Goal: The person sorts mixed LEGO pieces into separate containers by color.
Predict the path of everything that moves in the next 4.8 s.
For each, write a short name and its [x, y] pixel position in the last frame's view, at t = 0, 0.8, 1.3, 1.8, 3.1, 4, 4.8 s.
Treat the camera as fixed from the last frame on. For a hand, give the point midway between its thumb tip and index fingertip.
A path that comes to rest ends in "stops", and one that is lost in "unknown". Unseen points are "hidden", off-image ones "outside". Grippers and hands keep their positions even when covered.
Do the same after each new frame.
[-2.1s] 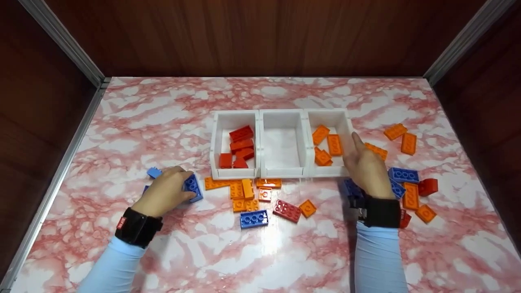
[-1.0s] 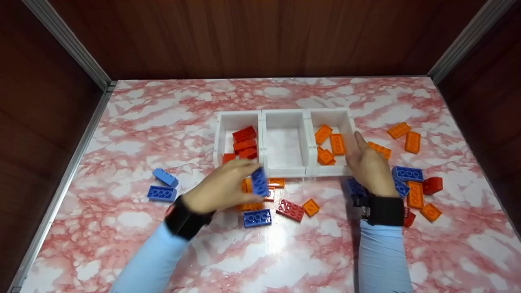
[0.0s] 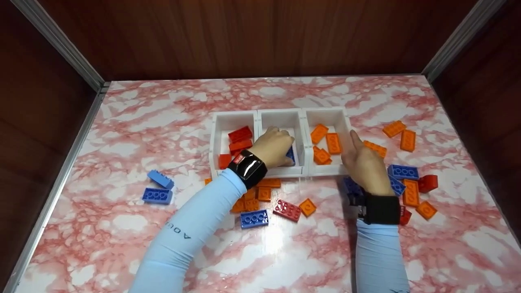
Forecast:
blue LEGO brick: [160, 179] [160, 176] [160, 174] [159, 167] [276, 155] stops
blue LEGO brick: [157, 196] [157, 196] [157, 196] [157, 196] [157, 196] [163, 193] [202, 147]
left hand: [295, 153] [214, 137] [175, 165] [170, 158] [285, 152] [172, 190] [207, 148]

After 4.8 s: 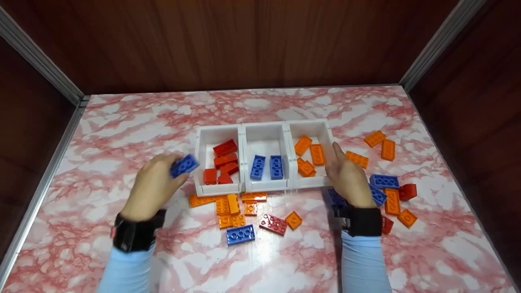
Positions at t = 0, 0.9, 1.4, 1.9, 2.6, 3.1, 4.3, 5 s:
blue LEGO brick: [184, 166] [276, 139] [272, 147] [267, 147] stops
blue LEGO brick: [384, 181] [384, 181] [384, 181] [384, 181] [382, 179] [380, 178] [370, 179] [370, 172]
left hand: [191, 164] [277, 138] [272, 135] [217, 129] [202, 158] stops
right hand: [334, 153] [334, 152] [334, 152] [334, 152] [356, 159] [377, 174] [363, 177] [372, 175]

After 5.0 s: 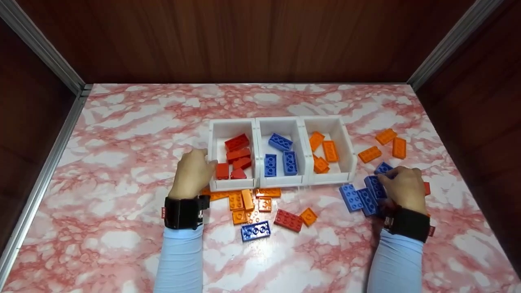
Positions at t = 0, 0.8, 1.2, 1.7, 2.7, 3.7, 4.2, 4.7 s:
blue LEGO brick: [383, 169] [387, 168] [310, 142] [266, 141] stops
blue LEGO brick: [375, 187] [375, 187] [375, 187] [375, 187] [379, 195] [380, 202] [382, 200] [353, 160]
right hand: [385, 173] [385, 168] [312, 145] [277, 139] [379, 185] [377, 198] [378, 192] [349, 154]

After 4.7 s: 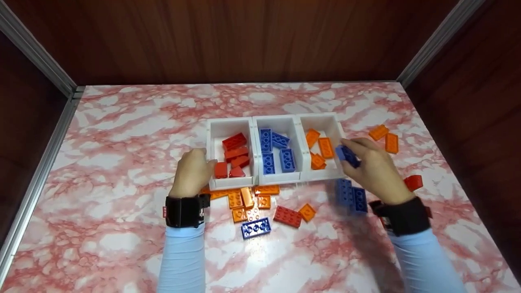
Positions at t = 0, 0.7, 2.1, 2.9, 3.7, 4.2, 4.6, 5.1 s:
blue LEGO brick: [348, 155] [281, 155] stops
small square orange LEGO brick: [307, 212] [307, 212] [308, 214] [330, 150] [313, 137] stops
orange LEGO brick: [364, 150] [364, 150] [364, 150] [364, 150] [364, 150] [364, 150] [363, 150] [369, 134]
right hand: [345, 149] [280, 139] [308, 213] [330, 150] [329, 123] [377, 137] [362, 148] [367, 133]

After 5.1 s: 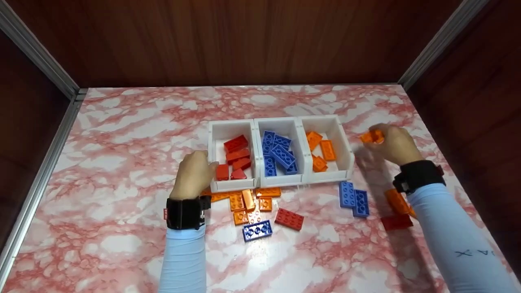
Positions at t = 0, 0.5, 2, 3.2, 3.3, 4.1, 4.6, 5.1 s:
orange LEGO brick: [370, 137] [331, 134] [317, 148] stops
orange LEGO brick: [393, 145] [393, 145] [393, 146] [400, 135] [397, 130] [332, 157] [333, 161] [333, 161]
right hand: [368, 135] [333, 134] [395, 137] [397, 135] [395, 129] [335, 153] [360, 132] [379, 127]

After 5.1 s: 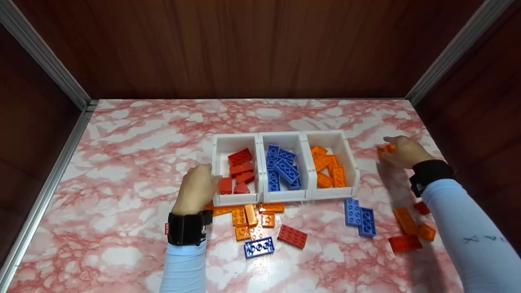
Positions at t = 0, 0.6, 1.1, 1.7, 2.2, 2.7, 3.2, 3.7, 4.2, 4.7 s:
orange LEGO brick: [386, 149] [383, 150] [369, 141] [328, 157] [329, 153] stops
orange LEGO brick: [405, 221] [405, 221] [405, 221] [405, 221] [405, 221] [405, 221] [405, 221] [404, 218] [398, 190] [338, 158]
right hand: [385, 143] [381, 149] [366, 140] [328, 156] [340, 153] [399, 170] [414, 208] [404, 218] [396, 187] [338, 155]

